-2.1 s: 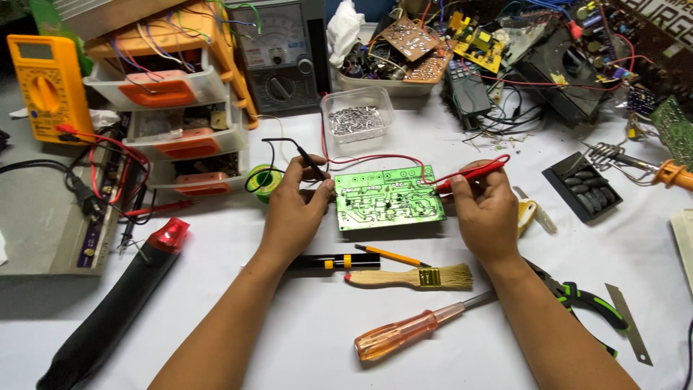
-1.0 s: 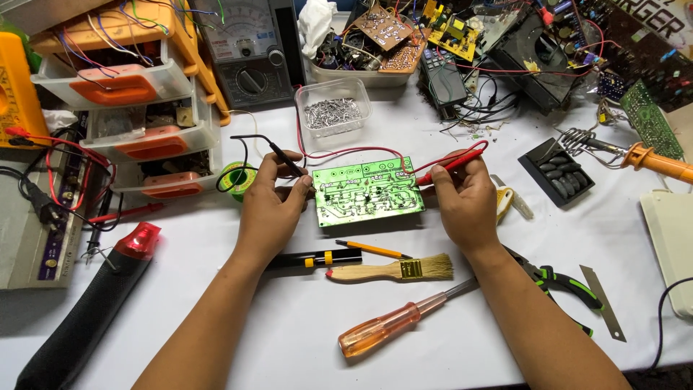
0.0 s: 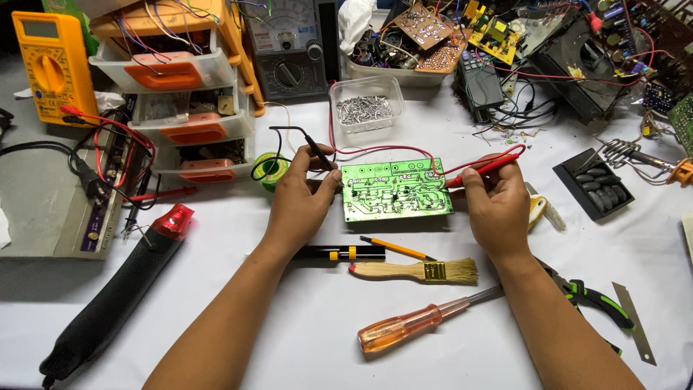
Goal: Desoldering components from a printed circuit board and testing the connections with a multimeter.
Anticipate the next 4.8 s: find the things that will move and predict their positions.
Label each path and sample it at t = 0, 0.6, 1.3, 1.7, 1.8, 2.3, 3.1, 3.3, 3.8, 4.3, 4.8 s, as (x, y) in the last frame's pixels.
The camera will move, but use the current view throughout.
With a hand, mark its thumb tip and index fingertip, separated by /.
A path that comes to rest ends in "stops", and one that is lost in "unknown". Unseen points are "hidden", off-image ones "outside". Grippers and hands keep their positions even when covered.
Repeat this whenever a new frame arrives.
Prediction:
red multimeter probe: (485, 169) (476, 174) stops
right hand: (464, 173)/(476, 166) (459, 176)/(466, 171) stops

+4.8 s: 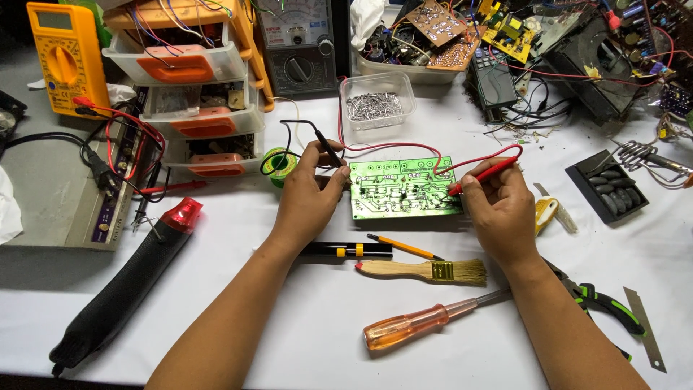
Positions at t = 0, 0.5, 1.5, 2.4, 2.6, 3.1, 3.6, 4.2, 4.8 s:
red multimeter probe: (484, 175) (484, 175) (483, 175) (470, 179) (469, 179) (467, 180) (466, 182) stops
right hand: (468, 180)/(473, 174) (467, 179)/(473, 172) (467, 180)/(472, 174) (451, 183)/(460, 178) (451, 183)/(459, 178) (450, 186)/(458, 178) (448, 188)/(455, 182) stops

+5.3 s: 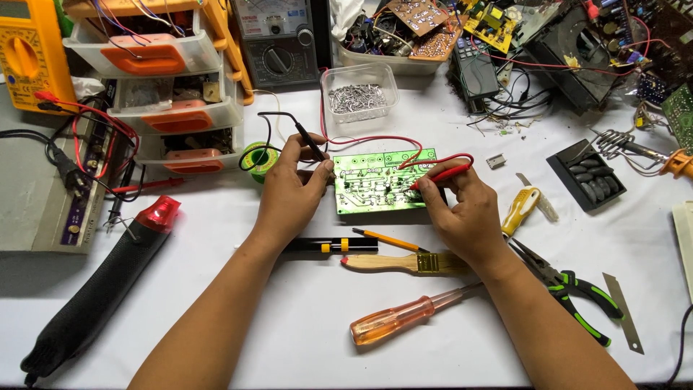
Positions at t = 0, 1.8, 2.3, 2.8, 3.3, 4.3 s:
right hand: (424, 180)/(432, 175) (412, 184)/(418, 177) (411, 185)/(417, 178) (412, 186)/(418, 179) (421, 184)/(426, 176) (418, 189)/(422, 182)

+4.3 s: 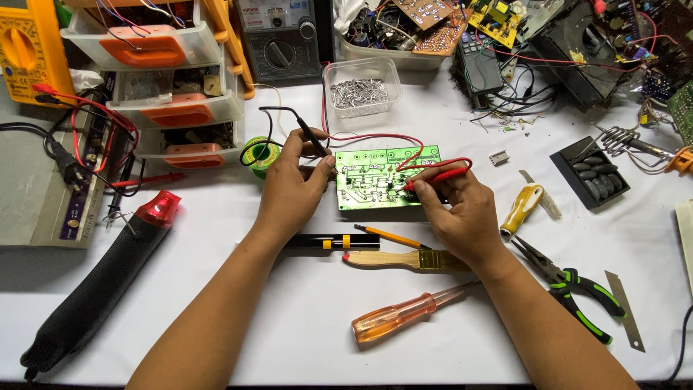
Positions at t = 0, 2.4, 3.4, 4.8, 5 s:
red multimeter probe: (437, 178) (478, 163) (471, 151) (429, 179) (427, 180)
right hand: (420, 185)/(424, 179) outside/(265, 386) (478, 171)/(489, 140) (412, 190)/(409, 183) (410, 189)/(407, 183)

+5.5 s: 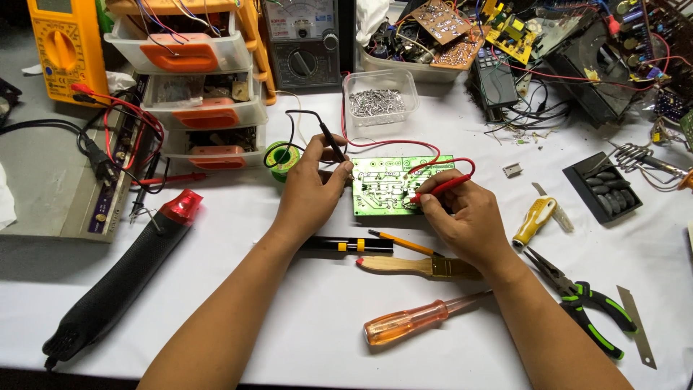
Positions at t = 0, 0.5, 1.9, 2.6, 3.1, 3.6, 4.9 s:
red multimeter probe: (442, 187) (441, 188) (467, 182) (467, 179) (464, 180) (462, 181) (436, 190)
black multimeter probe: (332, 143) (332, 142) (335, 143) (337, 153) (343, 156) (327, 147) (327, 150)
left hand: (345, 165)/(342, 143) (347, 164)/(343, 143) (356, 163)/(346, 146) (358, 173)/(347, 158) (368, 171)/(356, 160) (345, 157)/(339, 151) (345, 159)/(339, 151)
right hand: (425, 196)/(422, 190) (425, 196)/(421, 190) (449, 186)/(446, 186) (447, 184)/(447, 182) (444, 184)/(443, 182) (441, 185)/(442, 183) (415, 195)/(416, 189)

